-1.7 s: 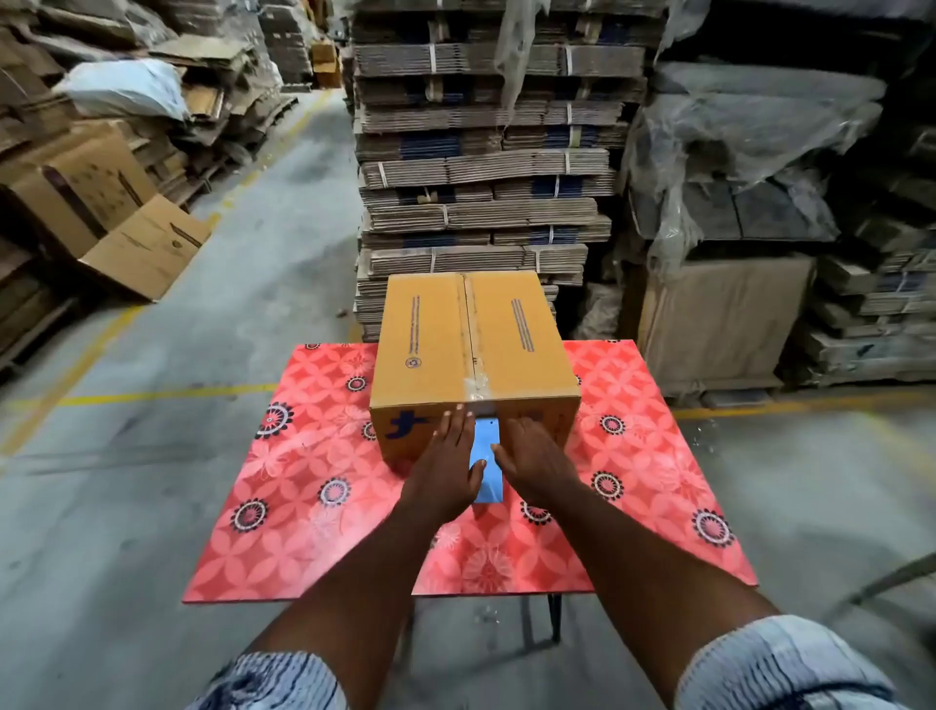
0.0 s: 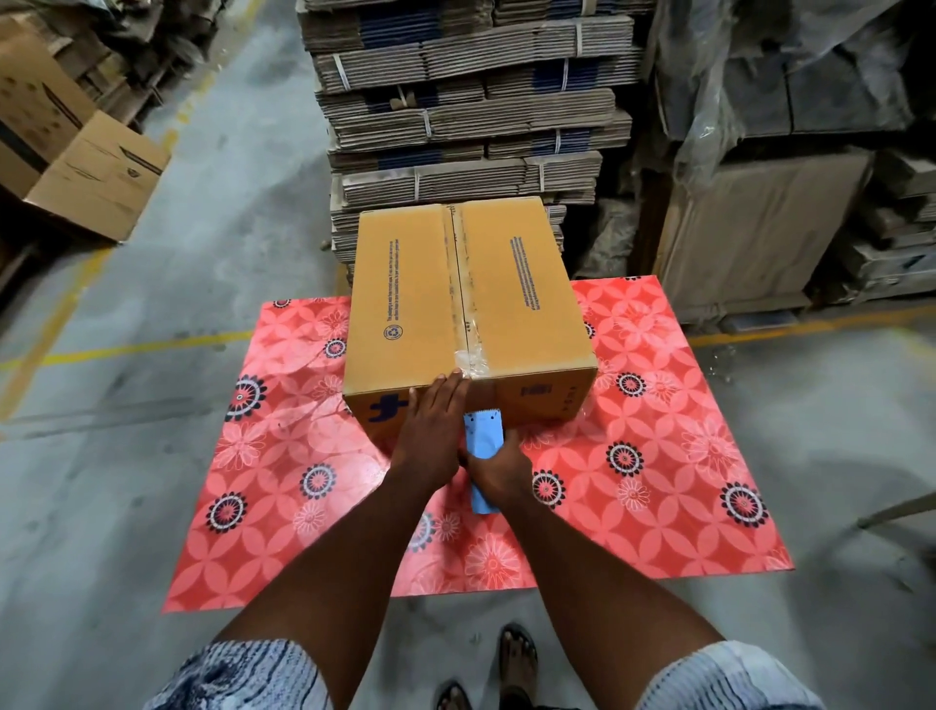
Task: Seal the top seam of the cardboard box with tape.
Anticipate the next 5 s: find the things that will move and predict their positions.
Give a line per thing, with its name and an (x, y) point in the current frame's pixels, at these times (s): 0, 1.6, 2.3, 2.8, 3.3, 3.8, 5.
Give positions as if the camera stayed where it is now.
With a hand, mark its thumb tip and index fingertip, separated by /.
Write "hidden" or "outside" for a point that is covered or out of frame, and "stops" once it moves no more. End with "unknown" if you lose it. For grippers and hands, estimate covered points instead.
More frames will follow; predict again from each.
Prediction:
blue tape dispenser with tape roll: (484, 463) (495, 505) (593, 473) (603, 477) (584, 463) stops
left hand: (455, 445)/(463, 375) (471, 452)/(462, 373) (458, 443)/(464, 374) (469, 430)/(466, 379) (466, 386)/(457, 375) (450, 402)/(450, 376) (462, 387)/(448, 375)
right hand: (457, 449)/(493, 441) (451, 456)/(474, 461) (561, 469)/(589, 447) (565, 456)/(566, 455) (485, 383)/(486, 370) (488, 398)/(491, 370) (483, 384)/(486, 368)

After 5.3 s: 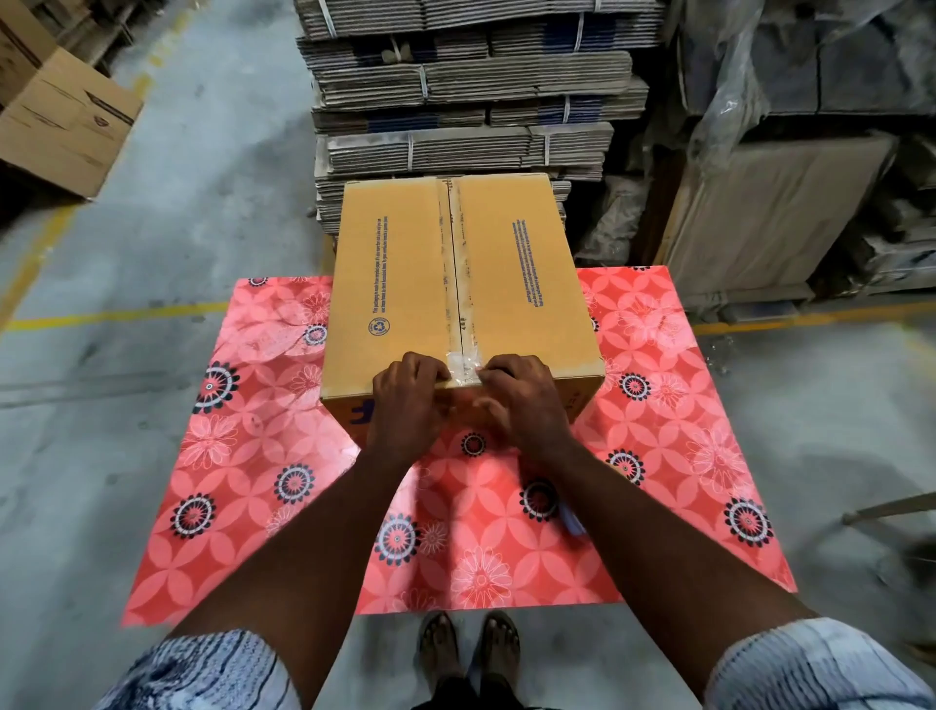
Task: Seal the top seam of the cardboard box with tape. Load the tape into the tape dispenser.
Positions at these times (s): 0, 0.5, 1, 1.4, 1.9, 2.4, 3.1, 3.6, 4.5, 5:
blue tape dispenser with tape roll: (585, 501) (585, 501) (585, 501) (585, 501) (585, 501) (585, 501) (577, 519) (531, 543) (452, 538) (465, 519)
left hand: (439, 405)/(440, 378) (456, 399)/(448, 359) (447, 392)/(452, 363) (447, 391)/(444, 350) (436, 397)/(444, 352) (442, 427)/(435, 384) (558, 527)/(561, 504) (508, 509)/(516, 494) (444, 499)/(449, 510) (476, 530)/(445, 467)
right hand: (482, 396)/(483, 373) (480, 396)/(479, 363) (477, 393)/(479, 370) (481, 392)/(477, 362) (494, 395)/(487, 366) (552, 420)/(548, 404) (553, 493)/(575, 504) (511, 508)/(524, 509) (438, 550)/(459, 514) (512, 498)/(504, 496)

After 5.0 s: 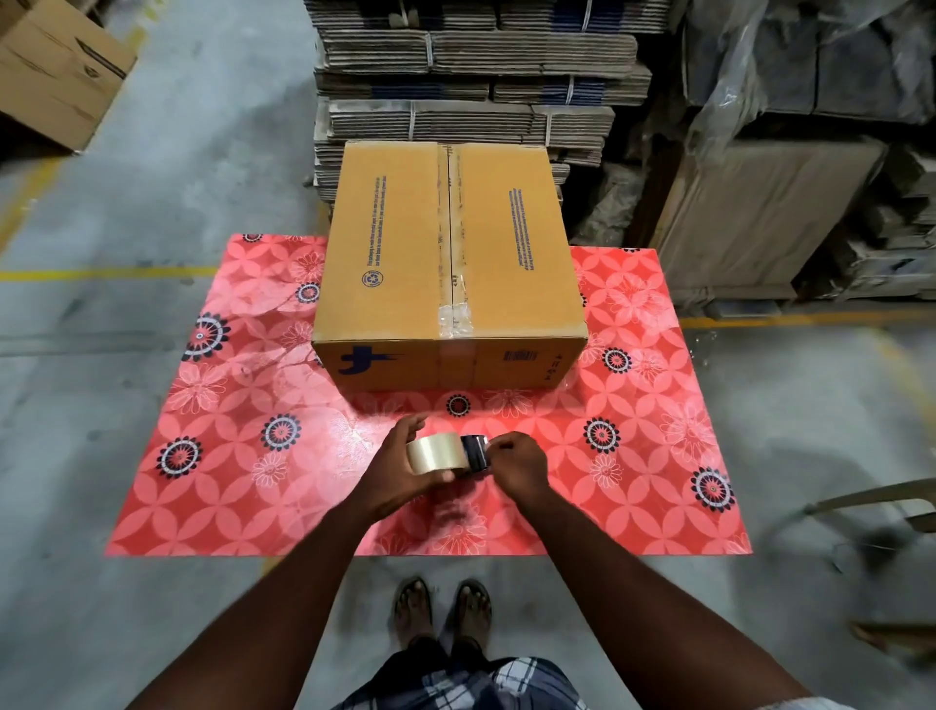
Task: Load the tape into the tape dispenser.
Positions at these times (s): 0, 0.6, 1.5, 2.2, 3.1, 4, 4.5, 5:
left hand: (456, 476)/(429, 420) (430, 493)/(414, 429) (427, 497)/(413, 428) (404, 468)/(407, 425) (504, 492)/(512, 498) (472, 515)/(481, 525) (435, 516)/(434, 506) (418, 516)/(430, 508)
right hand: (492, 452)/(485, 451) (481, 445)/(481, 446) (505, 453)/(505, 460) (510, 469)/(506, 469) (505, 485)/(504, 480) (473, 506)/(470, 504) (442, 512)/(452, 500) (457, 524)/(442, 508)

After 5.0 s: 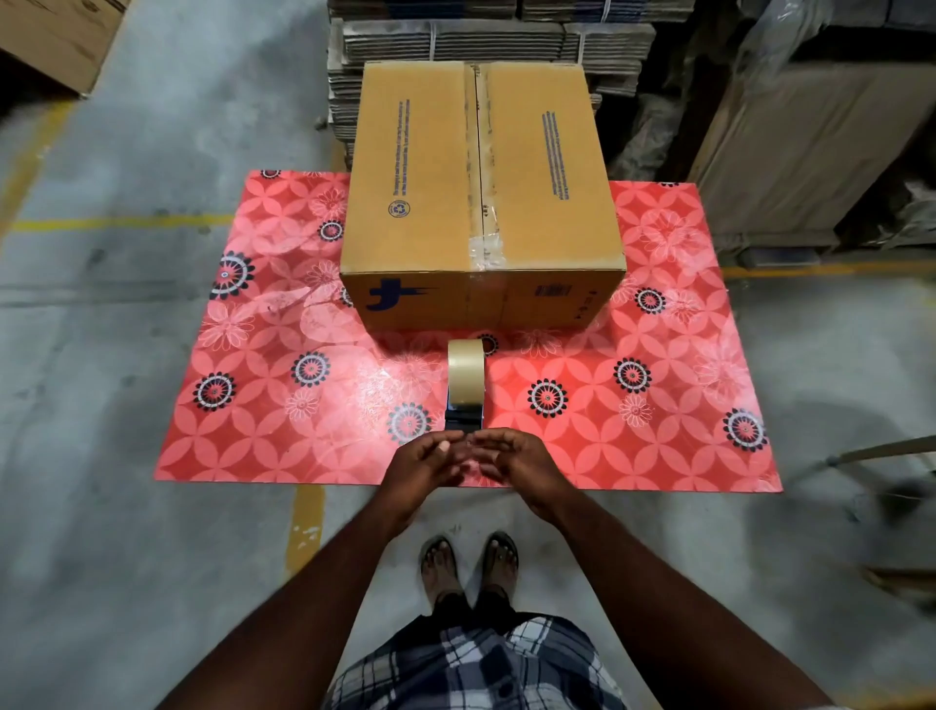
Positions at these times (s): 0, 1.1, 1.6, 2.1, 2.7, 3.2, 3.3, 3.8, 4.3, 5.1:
left hand: (448, 448)/(460, 440) (457, 456)/(454, 448) (451, 453)/(453, 448) (448, 451)/(451, 451) (445, 441)/(439, 432) (453, 446)/(439, 436) (455, 443)/(442, 434) (461, 449)/(448, 441) (454, 456)/(444, 442) (456, 462)/(468, 460)
right hand: (487, 457)/(472, 441) (470, 453)/(467, 441) (468, 453)/(465, 443) (467, 450)/(465, 444) (469, 452)/(466, 451) (473, 449)/(469, 450) (473, 447)/(469, 447) (481, 447)/(490, 443) (477, 455)/(473, 453) (488, 451)/(477, 454)

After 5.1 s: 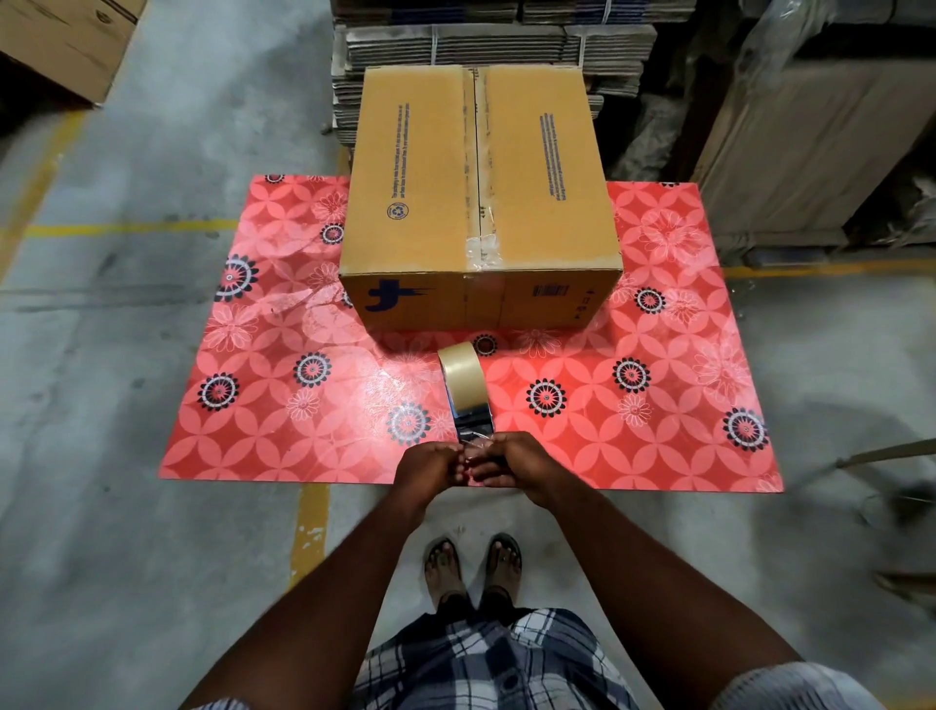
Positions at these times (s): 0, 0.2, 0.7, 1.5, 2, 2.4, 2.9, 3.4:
blue tape dispenser with tape roll: (465, 389) (466, 389) (466, 391) (469, 394) (509, 400) (582, 385) (591, 385) (613, 386)
left hand: (454, 461)/(466, 459) (470, 442)/(474, 457) (475, 450)/(481, 459) (458, 443)/(462, 449) (506, 441)/(508, 418) (582, 438)/(585, 407) (560, 408)/(552, 370) (581, 416)/(579, 378)
right hand: (486, 450)/(475, 453) (483, 441)/(472, 452) (494, 440)/(485, 449) (496, 438)/(497, 442) (565, 412)/(560, 411) (637, 396)/(629, 393) (629, 400)/(644, 389) (654, 397)/(669, 381)

